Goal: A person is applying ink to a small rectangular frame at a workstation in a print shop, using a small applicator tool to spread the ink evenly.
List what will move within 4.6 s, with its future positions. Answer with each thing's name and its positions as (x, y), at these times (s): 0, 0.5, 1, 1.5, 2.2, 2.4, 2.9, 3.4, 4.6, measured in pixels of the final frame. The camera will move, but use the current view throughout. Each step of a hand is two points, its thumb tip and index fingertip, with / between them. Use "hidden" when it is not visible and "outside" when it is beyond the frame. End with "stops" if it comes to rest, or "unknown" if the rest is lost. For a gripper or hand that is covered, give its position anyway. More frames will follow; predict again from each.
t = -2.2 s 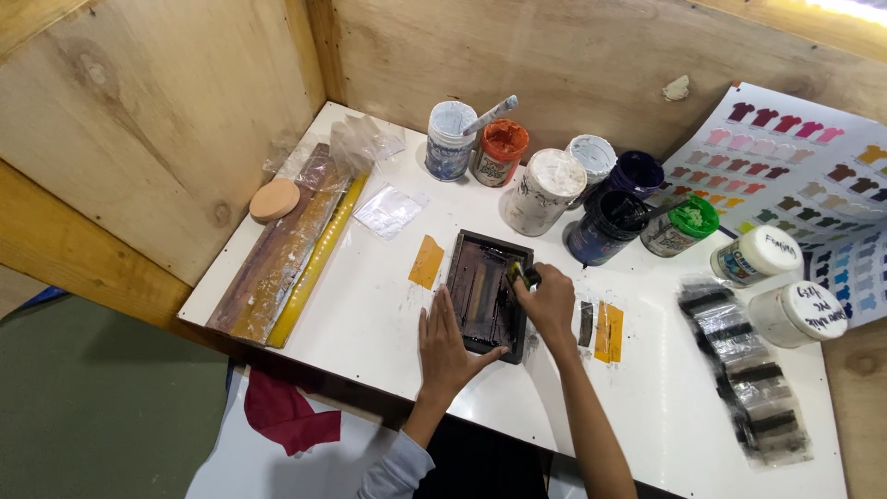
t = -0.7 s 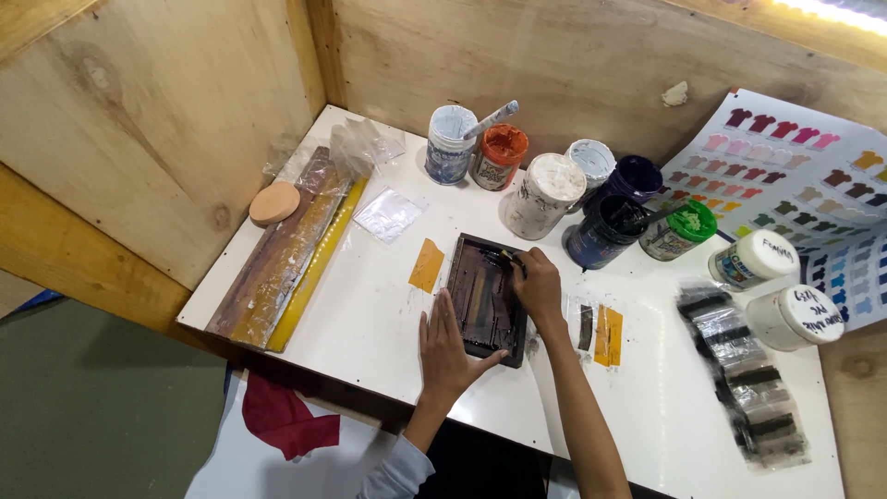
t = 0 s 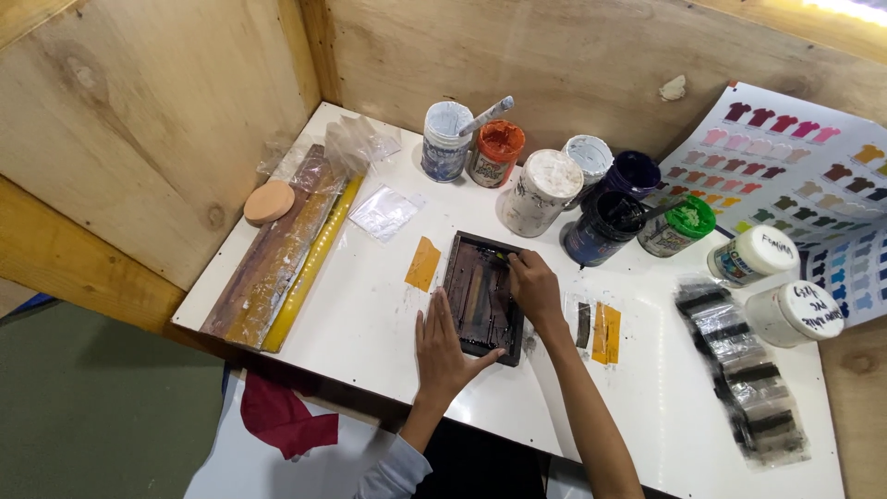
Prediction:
small dark rectangular screen-printing frame: (484, 297) (484, 297) (483, 297) (482, 296) (485, 296) (486, 297) (484, 299) (486, 303) (459, 278)
small ink-stained yellow squeegee: (503, 258) (496, 256) (495, 248) (489, 253) (480, 291) (477, 304) (478, 315) (524, 289) (575, 299)
left hand: (506, 351)/(443, 290) (505, 350)/(443, 291) (508, 351)/(443, 289) (508, 352)/(444, 289) (503, 356)/(446, 289) (497, 356)/(447, 290) (498, 358)/(445, 293) (506, 368)/(453, 293) (451, 329)/(434, 318)
right hand: (511, 265)/(510, 257) (503, 260)/(499, 256) (502, 251)/(499, 247) (499, 253)/(493, 253) (495, 300)/(486, 294) (492, 313)/(484, 308) (472, 360)/(489, 314) (531, 295)/(535, 288) (584, 309)/(585, 309)

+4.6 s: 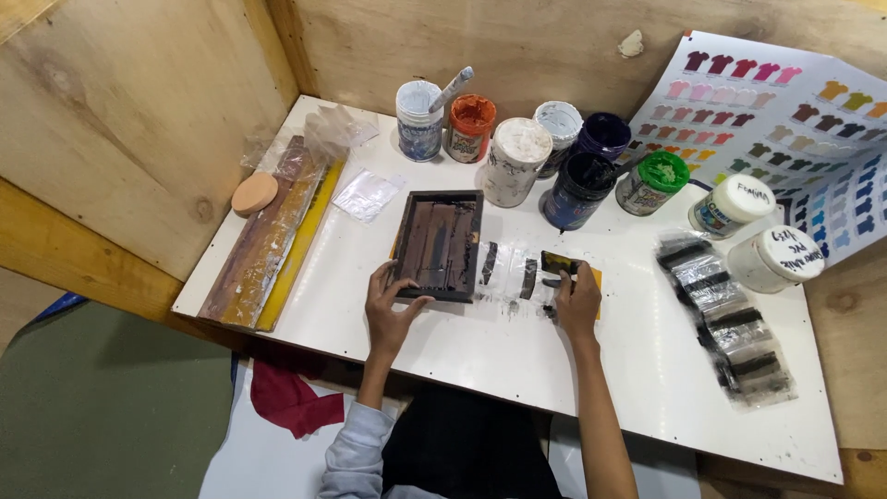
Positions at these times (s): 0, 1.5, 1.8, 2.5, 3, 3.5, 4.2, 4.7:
small dark rectangular screen-printing frame: (438, 247) (489, 264) (492, 267) stops
small ink-stained yellow squeegee: (559, 263) (611, 268) (605, 269) (498, 236) (493, 234) (490, 270) (484, 300) (489, 286)
left hand: (433, 296)/(417, 287) (485, 314)/(470, 305) (489, 317)/(473, 307) (504, 325)/(473, 285) (513, 325)/(459, 269) (509, 326)/(458, 268) (498, 326)/(455, 268) (507, 330)/(453, 270)
right hand: (567, 271)/(569, 271) (617, 274)/(617, 274) (610, 275)/(611, 274) (506, 237)/(506, 233) (501, 239)/(497, 238) (504, 276)/(494, 273) (502, 305)/(492, 301) (507, 290)/(502, 281)

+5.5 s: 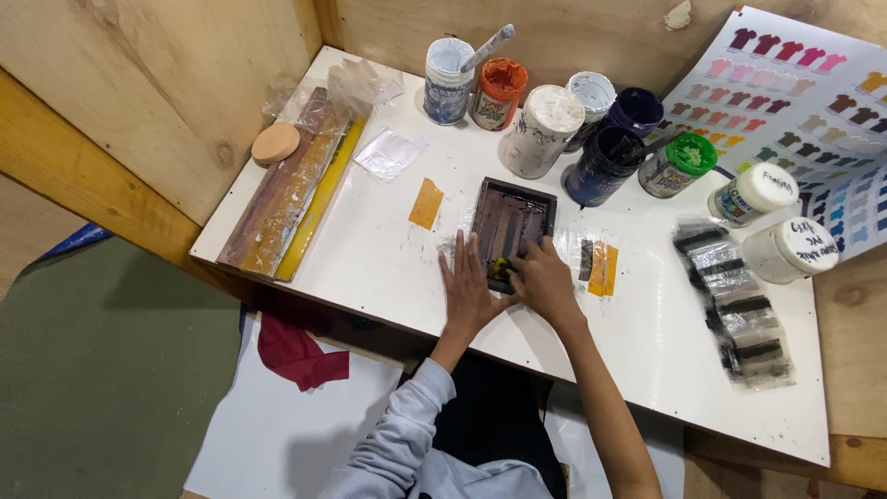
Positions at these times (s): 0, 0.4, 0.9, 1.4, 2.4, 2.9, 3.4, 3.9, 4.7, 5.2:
small ink-stained yellow squeegee: (502, 268) (505, 266) (505, 243) (510, 213) (525, 186) (514, 204) (504, 247) (511, 250) (514, 207) (517, 185)
right hand: (512, 274)/(510, 262) (513, 275)/(515, 257) (514, 253)/(520, 239) (519, 225)/(529, 213) (528, 197)/(529, 183) (524, 227)/(518, 217) (516, 265)/(509, 257) (524, 265)/(520, 257) (527, 226)/(525, 218) (525, 200)/(522, 192)

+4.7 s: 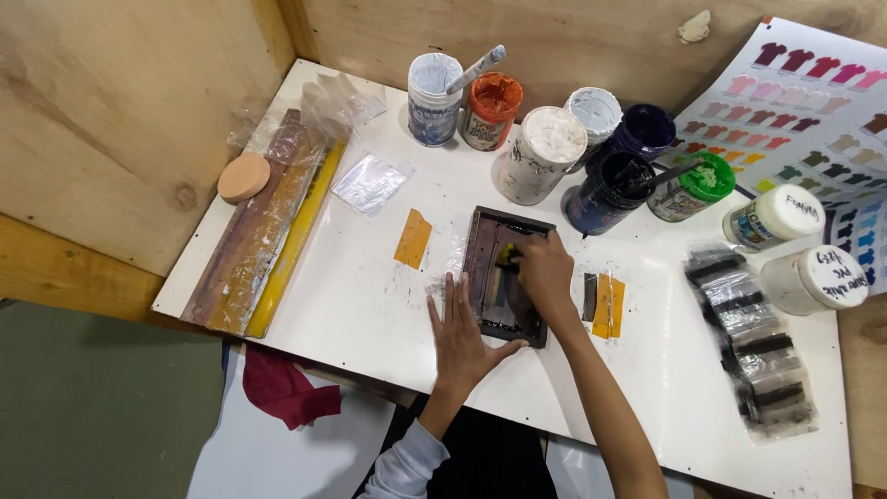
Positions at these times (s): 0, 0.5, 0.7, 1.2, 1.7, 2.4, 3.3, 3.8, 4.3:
small dark rectangular screen-printing frame: (507, 276) (508, 275) (506, 278) (509, 279) (508, 280) (504, 281) (499, 278) (497, 278) (450, 264)
left hand: (528, 342)/(467, 274) (528, 343)/(467, 276) (528, 344)/(467, 276) (526, 346)/(467, 279) (504, 342)/(485, 310) (492, 332)/(477, 323) (484, 328)/(470, 321) (481, 330)/(467, 321) (439, 323)/(424, 314)
right hand: (524, 261)/(522, 252) (522, 234)/(519, 225) (520, 232)/(524, 220) (598, 259)/(610, 242) (628, 291)/(667, 263) (637, 291)/(676, 270) (637, 290)/(669, 268) stops

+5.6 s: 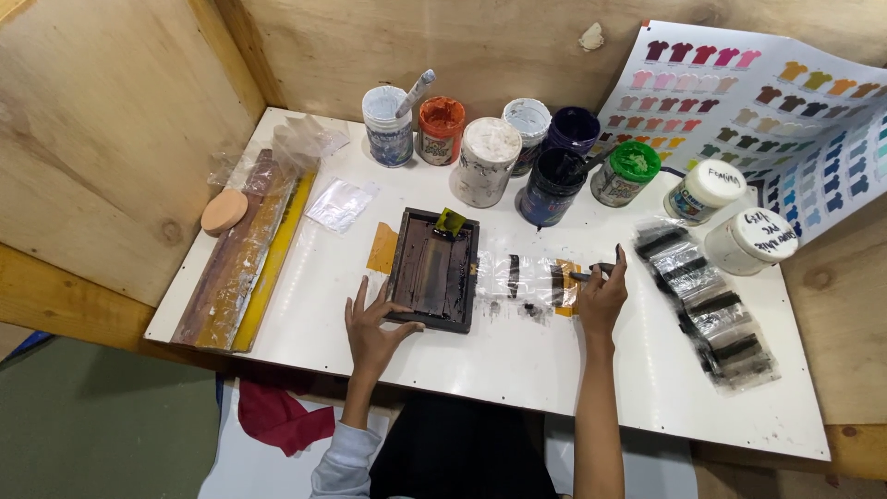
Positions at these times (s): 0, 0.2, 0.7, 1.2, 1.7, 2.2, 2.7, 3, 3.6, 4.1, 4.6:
small ink-stained yellow squeegee: (449, 223) (449, 223) (449, 223) (449, 223) (449, 223) (449, 223) (412, 218) (404, 225) (390, 238) (389, 236) (401, 221)
left hand: (423, 325)/(410, 315) (425, 325)/(411, 315) (416, 317)/(401, 310) (422, 322)/(411, 314) (426, 326)/(414, 308) (466, 321)/(404, 257) stops
right hand: (600, 267)/(620, 247) (599, 268)/(620, 247) (599, 268)/(620, 248) (598, 269)/(620, 249) (570, 254)/(570, 254) (468, 218)/(469, 201) (463, 226)/(462, 216) (454, 238)/(454, 225) (450, 254)/(448, 248) (452, 253)/(451, 249) (460, 237)/(460, 233)

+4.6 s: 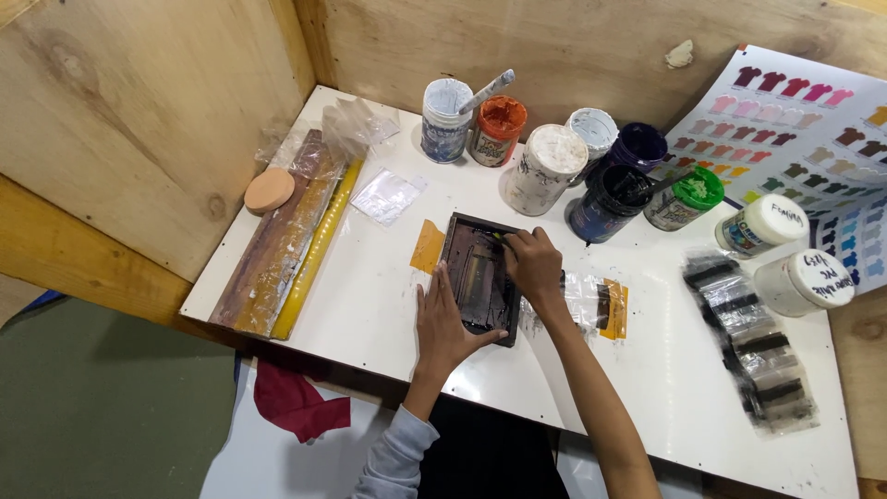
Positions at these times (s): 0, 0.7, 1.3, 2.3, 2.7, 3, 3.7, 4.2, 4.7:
small ink-stained yellow squeegee: (504, 243) (489, 229) (485, 223) (471, 284) (468, 313) (473, 312) (467, 342) (470, 341) (471, 306)
left hand: (508, 334)/(445, 265) (509, 332)/(446, 263) (509, 334)/(445, 263) (489, 331)/(446, 264) (466, 332)/(445, 266) (504, 341)/(444, 268) stops
right hand: (505, 245)/(506, 241) (499, 241)/(496, 235) (498, 235)/(497, 230) (486, 301)/(479, 295) (484, 315)/(475, 308) (497, 293)/(491, 283) (494, 311)/(487, 300) (486, 320)/(483, 303) (484, 307)/(487, 294)

